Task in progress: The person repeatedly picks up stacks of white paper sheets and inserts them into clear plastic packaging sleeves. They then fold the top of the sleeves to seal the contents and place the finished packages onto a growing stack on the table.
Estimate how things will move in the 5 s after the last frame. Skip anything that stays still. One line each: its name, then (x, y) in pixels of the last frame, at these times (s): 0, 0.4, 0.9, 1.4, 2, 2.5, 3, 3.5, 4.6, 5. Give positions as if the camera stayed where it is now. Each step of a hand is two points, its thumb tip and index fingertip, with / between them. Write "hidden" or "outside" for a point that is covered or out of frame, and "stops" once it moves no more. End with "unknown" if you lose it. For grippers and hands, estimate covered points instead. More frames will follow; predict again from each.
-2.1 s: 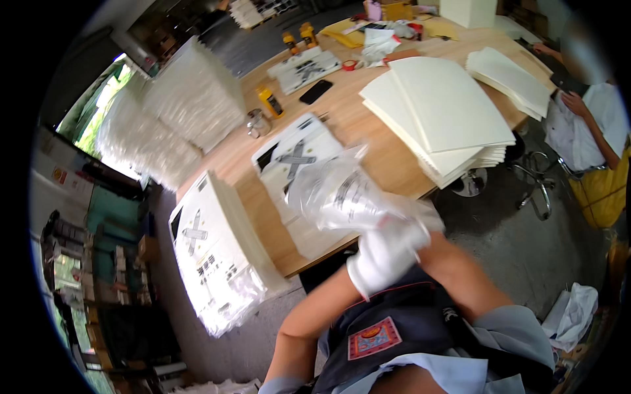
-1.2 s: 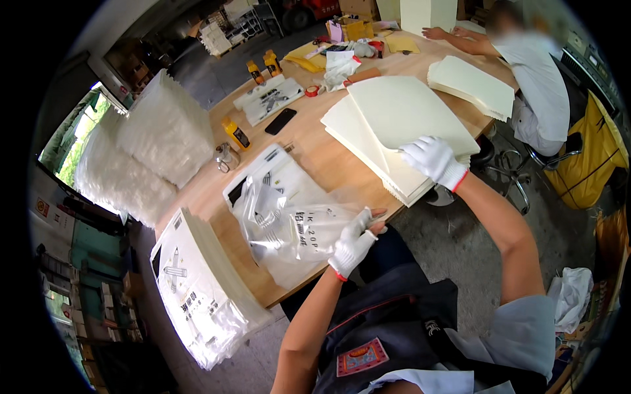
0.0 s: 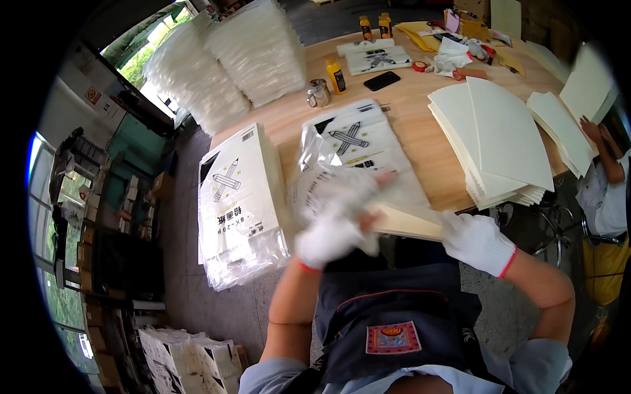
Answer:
clear printed plastic sleeve: (330, 189) (372, 163) (377, 207) (385, 246) (382, 209) (244, 189) (233, 199) stops
bundle of white paper sheets: (406, 221) (396, 207) (384, 224) (385, 243) (382, 202) (242, 180) (233, 192) stops
clear printed plastic sleeve: (357, 153) (357, 153) (357, 153) (357, 153) (357, 153) (357, 153) (357, 153) (367, 165) (471, 181) (429, 173)
left hand: (379, 222)/(382, 174) (413, 248)/(426, 238) (406, 262)/(404, 263) (356, 331)/(353, 330) (345, 273)/(341, 271) (198, 253)/(203, 252) (288, 271)/(292, 272) (373, 197)/(371, 197) (444, 260)/(460, 257) (396, 200)/(399, 197)
right hand: (449, 241)/(455, 235) (412, 225)/(410, 218) (431, 237)/(436, 217) (445, 319)/(455, 317) (449, 235)/(450, 234) (308, 214)/(303, 214) (319, 280)/(315, 277) (377, 267)/(373, 266) (398, 209)/(394, 194) (493, 194)/(491, 175)

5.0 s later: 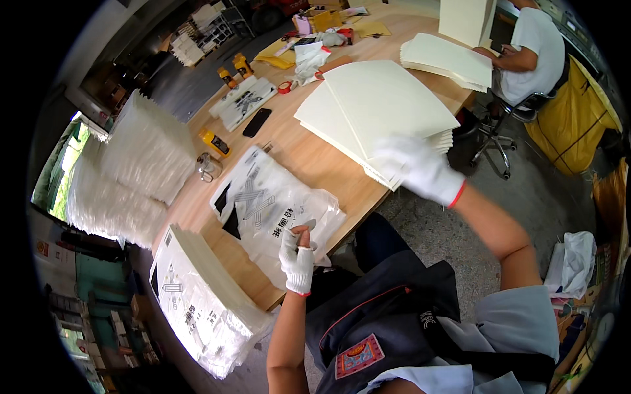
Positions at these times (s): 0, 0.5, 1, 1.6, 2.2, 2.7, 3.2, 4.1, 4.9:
clear printed plastic sleeve: (281, 219) (296, 212) (282, 211) (260, 260) (218, 258) (259, 241) (308, 260) (316, 268) (307, 269)
bundle of white paper sheets: (386, 106) (393, 116) (382, 178) (350, 179) (320, 243) (307, 241) (326, 261) (332, 257) (326, 258)
left hand: (307, 232)/(308, 228) (353, 188)/(358, 184) (334, 204)/(337, 192) (299, 238)/(287, 208) (328, 286)/(326, 276) (339, 266)/(338, 262) (327, 334)/(322, 337) (333, 335)/(326, 344) (338, 346)/(336, 343)
right hand: (392, 174)/(380, 158) (456, 142)/(441, 128) (454, 177)/(438, 173) (380, 225)/(378, 209) (336, 245)/(338, 238) (355, 262)/(342, 243) (405, 277)/(411, 272) (316, 170)/(323, 175) (303, 170)/(311, 173)

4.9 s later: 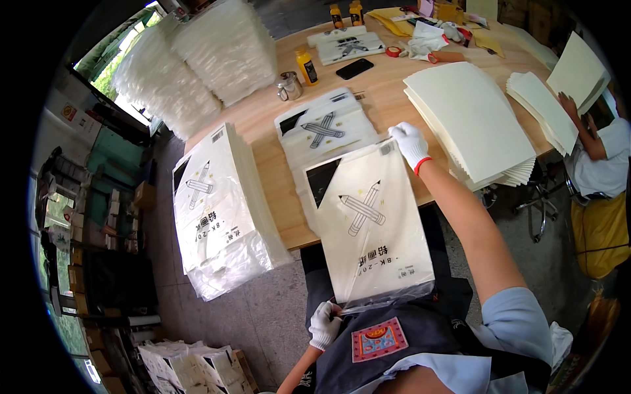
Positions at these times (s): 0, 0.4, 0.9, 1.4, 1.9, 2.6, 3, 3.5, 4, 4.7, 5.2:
clear printed plastic sleeve: (369, 227) (364, 229) (371, 220) (377, 234) (369, 197) (349, 200) (356, 202) (196, 214) (206, 211) (203, 207) (203, 207)
bundle of white paper sheets: (369, 225) (364, 229) (371, 218) (377, 231) (370, 193) (348, 190) (354, 193) (194, 203) (205, 203) stops
left hand: (337, 315)/(336, 311) (331, 310)/(329, 307) (337, 293)/(330, 301) (345, 321)/(338, 322) (335, 273)/(328, 276) (316, 293)/(311, 291) (318, 244)/(323, 244) (169, 266)/(173, 265) (193, 261)/(188, 254) (317, 277)/(313, 268) (342, 278)/(338, 272)
right hand: (387, 133)/(392, 140) (379, 124)/(382, 127) (360, 295)/(345, 273) (436, 296)/(443, 293) (428, 255)/(436, 262) (403, 225)/(401, 231) (428, 230)/(422, 234) (258, 218)/(267, 221) (244, 234)/(245, 200) (443, 290)/(441, 292) (447, 282)/(445, 282)

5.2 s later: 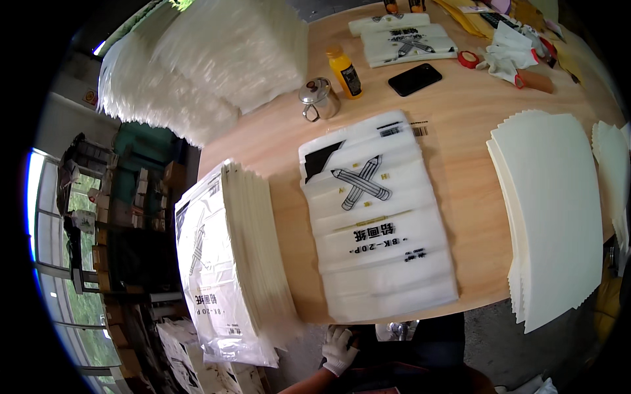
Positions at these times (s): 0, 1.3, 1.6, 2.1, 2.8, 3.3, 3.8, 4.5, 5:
clear printed plastic sleeve: (375, 219) (377, 216) (378, 225) (383, 220) (395, 269) (399, 287) (386, 274) (374, 300) (354, 296)
bundle of white paper sheets: (552, 212) (552, 212) (552, 212) (552, 212) (552, 212) (559, 210) (526, 258) (509, 289) (429, 306)
left hand: (357, 340)/(354, 335) (388, 270)/(385, 264) (397, 281)/(390, 273) (394, 274)/(396, 270) (433, 357)/(449, 356) (452, 329)/(460, 319) (485, 287)/(498, 278) (437, 358)/(448, 294) (407, 389)/(414, 374)
right hand: (465, 336)/(463, 333) (449, 326)/(443, 316) (415, 272)/(411, 266) (407, 272)/(410, 262) (395, 282)/(400, 272) (514, 324)/(524, 313) (491, 374)/(499, 369) (497, 362)/(506, 350) (450, 346)/(451, 338)

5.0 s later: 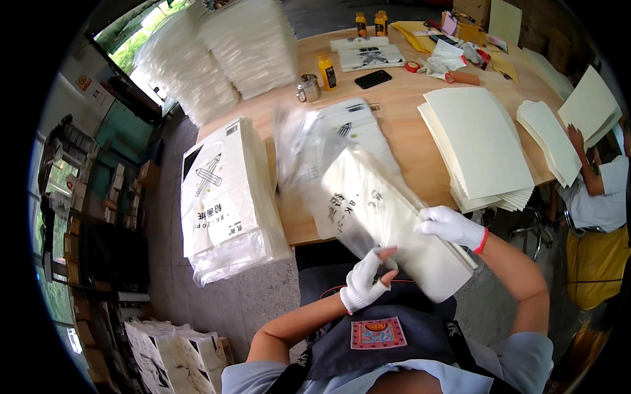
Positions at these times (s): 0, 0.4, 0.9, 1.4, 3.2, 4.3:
clear printed plastic sleeve: (340, 187) (347, 164) (355, 198) (362, 240) (213, 194) (213, 194)
bundle of white paper sheets: (396, 222) (368, 185) (359, 217) (362, 239) (212, 186) (212, 186)
clear printed plastic sleeve: (350, 126) (350, 126) (350, 126) (350, 126) (350, 126) (355, 163)
left hand: (395, 266)/(396, 239) (420, 224)/(428, 215) (340, 264)/(341, 261) (342, 331)/(339, 329) (275, 272)/(270, 267) (361, 204)/(357, 202)
right hand: (420, 230)/(419, 229) (373, 211)/(372, 197) (416, 230)/(421, 228) (428, 315)/(434, 313) (330, 275)/(335, 280) (367, 250)/(364, 256)

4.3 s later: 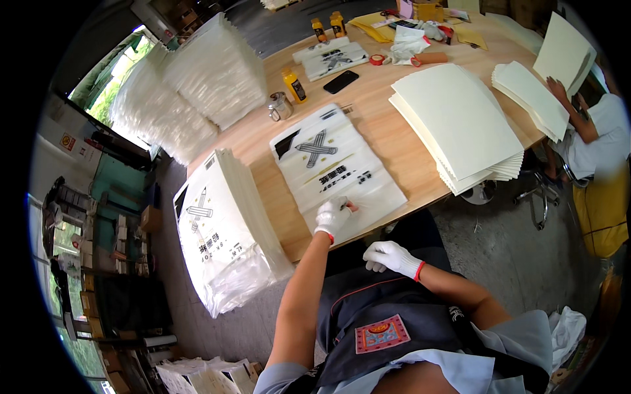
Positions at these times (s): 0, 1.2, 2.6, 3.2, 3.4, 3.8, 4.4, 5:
clear printed plastic sleeve: (333, 172) (337, 184) (333, 191) (335, 203) (297, 201) (334, 180) (342, 214) (357, 245)
bundle of white paper sheets: (458, 118) (458, 118) (436, 178) (410, 176) (382, 212) (364, 195) (356, 227) (357, 243)
left hand: (353, 209)/(349, 208) (352, 185)/(356, 173) (396, 191)/(398, 175) (339, 190)/(334, 164) (327, 212)/(323, 169) (409, 251)/(421, 240) (376, 270)/(379, 268) (360, 334)/(356, 330)
right hand: (367, 253)/(367, 259) (384, 205)/(390, 213) (457, 221)/(462, 202) (439, 223)/(446, 215) (424, 233)/(430, 221) (383, 219)/(373, 204) (414, 232)/(419, 221) (429, 304)/(436, 300)

